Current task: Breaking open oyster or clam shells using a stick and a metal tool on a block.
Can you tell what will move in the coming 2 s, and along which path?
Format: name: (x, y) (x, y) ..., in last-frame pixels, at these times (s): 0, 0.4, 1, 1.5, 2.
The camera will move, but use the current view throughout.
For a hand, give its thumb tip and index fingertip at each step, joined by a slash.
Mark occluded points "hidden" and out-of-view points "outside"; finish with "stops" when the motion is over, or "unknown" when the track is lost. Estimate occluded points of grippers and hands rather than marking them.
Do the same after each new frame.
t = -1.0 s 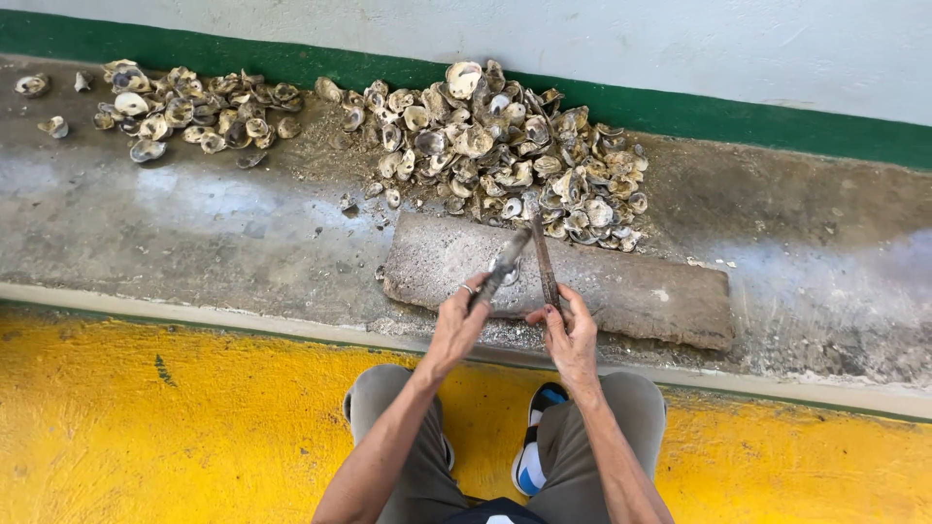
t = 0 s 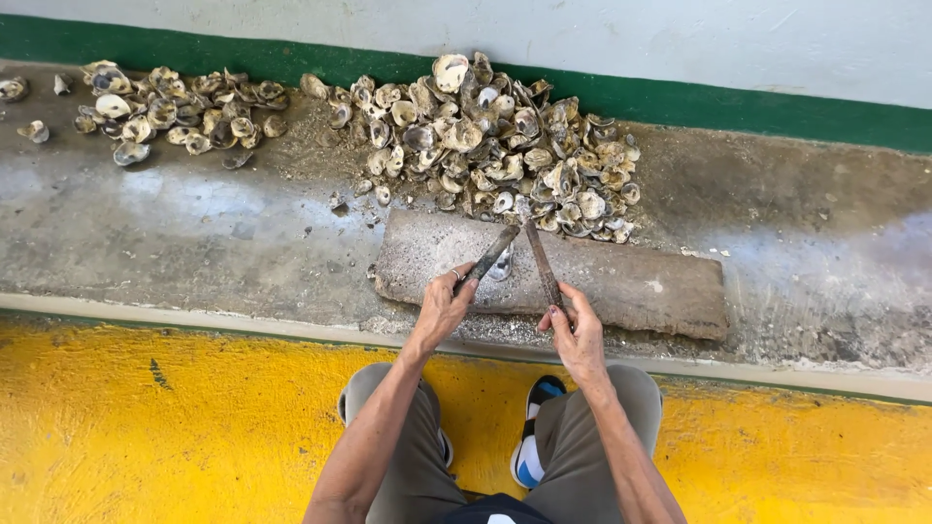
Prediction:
flat metal blade tool: (485, 261) (491, 262) (494, 264) (491, 263) (506, 326)
left hand: (473, 283)/(471, 266) (477, 284)/(472, 266) (479, 287)/(475, 269) (479, 287)/(475, 267) (499, 298)/(502, 290)
right hand: (552, 309)/(557, 283) (563, 298)/(571, 259) (564, 300)/(561, 267) (551, 301)/(551, 262) (515, 296)/(541, 265)

